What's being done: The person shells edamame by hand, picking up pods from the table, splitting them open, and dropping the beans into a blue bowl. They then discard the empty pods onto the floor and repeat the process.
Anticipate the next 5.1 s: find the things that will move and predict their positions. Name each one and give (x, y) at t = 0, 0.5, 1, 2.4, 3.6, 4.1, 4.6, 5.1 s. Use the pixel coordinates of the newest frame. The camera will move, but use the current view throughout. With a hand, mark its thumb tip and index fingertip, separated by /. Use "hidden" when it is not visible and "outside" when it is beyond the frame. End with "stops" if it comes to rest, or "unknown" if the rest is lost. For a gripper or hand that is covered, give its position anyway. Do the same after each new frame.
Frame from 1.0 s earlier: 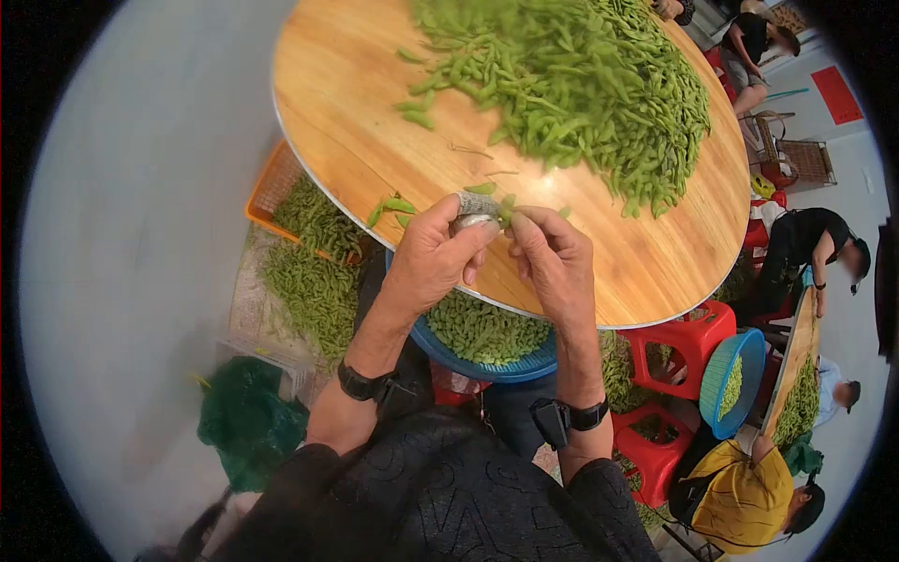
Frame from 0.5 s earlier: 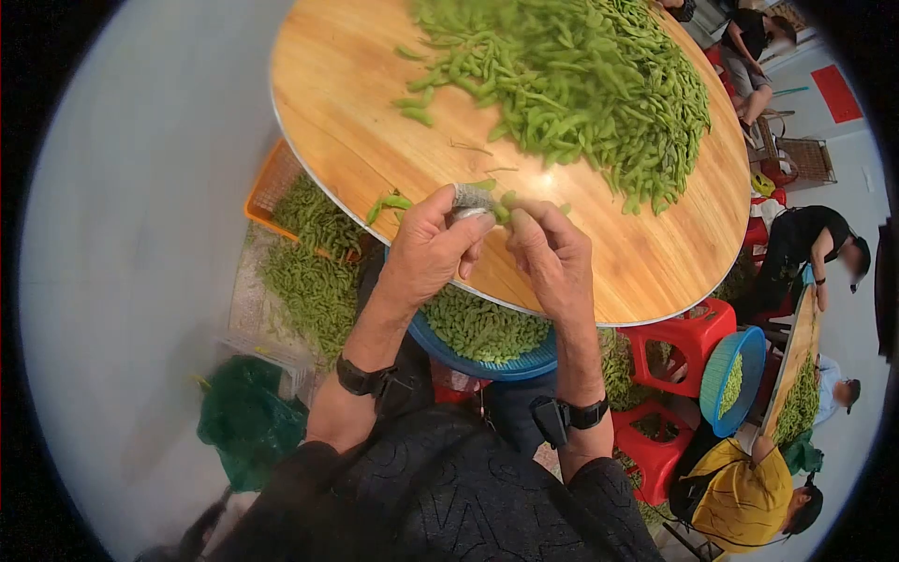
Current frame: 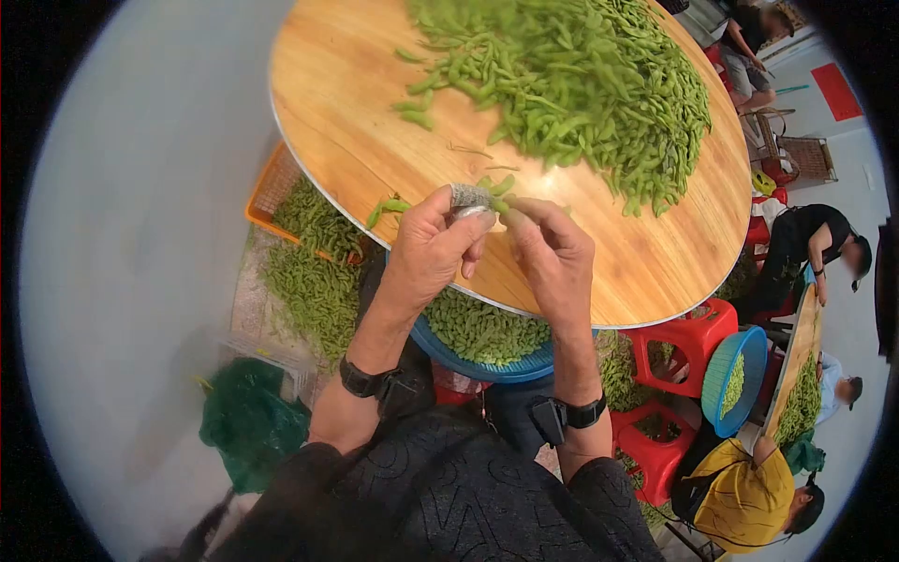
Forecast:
green edamame pod: (500, 207) (501, 214) (499, 223) hidden (482, 240) (428, 224) (422, 209) hidden
right hand: (513, 223)/(508, 206) (517, 225)/(509, 208) (514, 233)/(506, 215) (499, 242)/(496, 223) (498, 242)/(484, 230) (517, 302)/(509, 299) (529, 316)/(529, 305) (521, 195)/(515, 176)

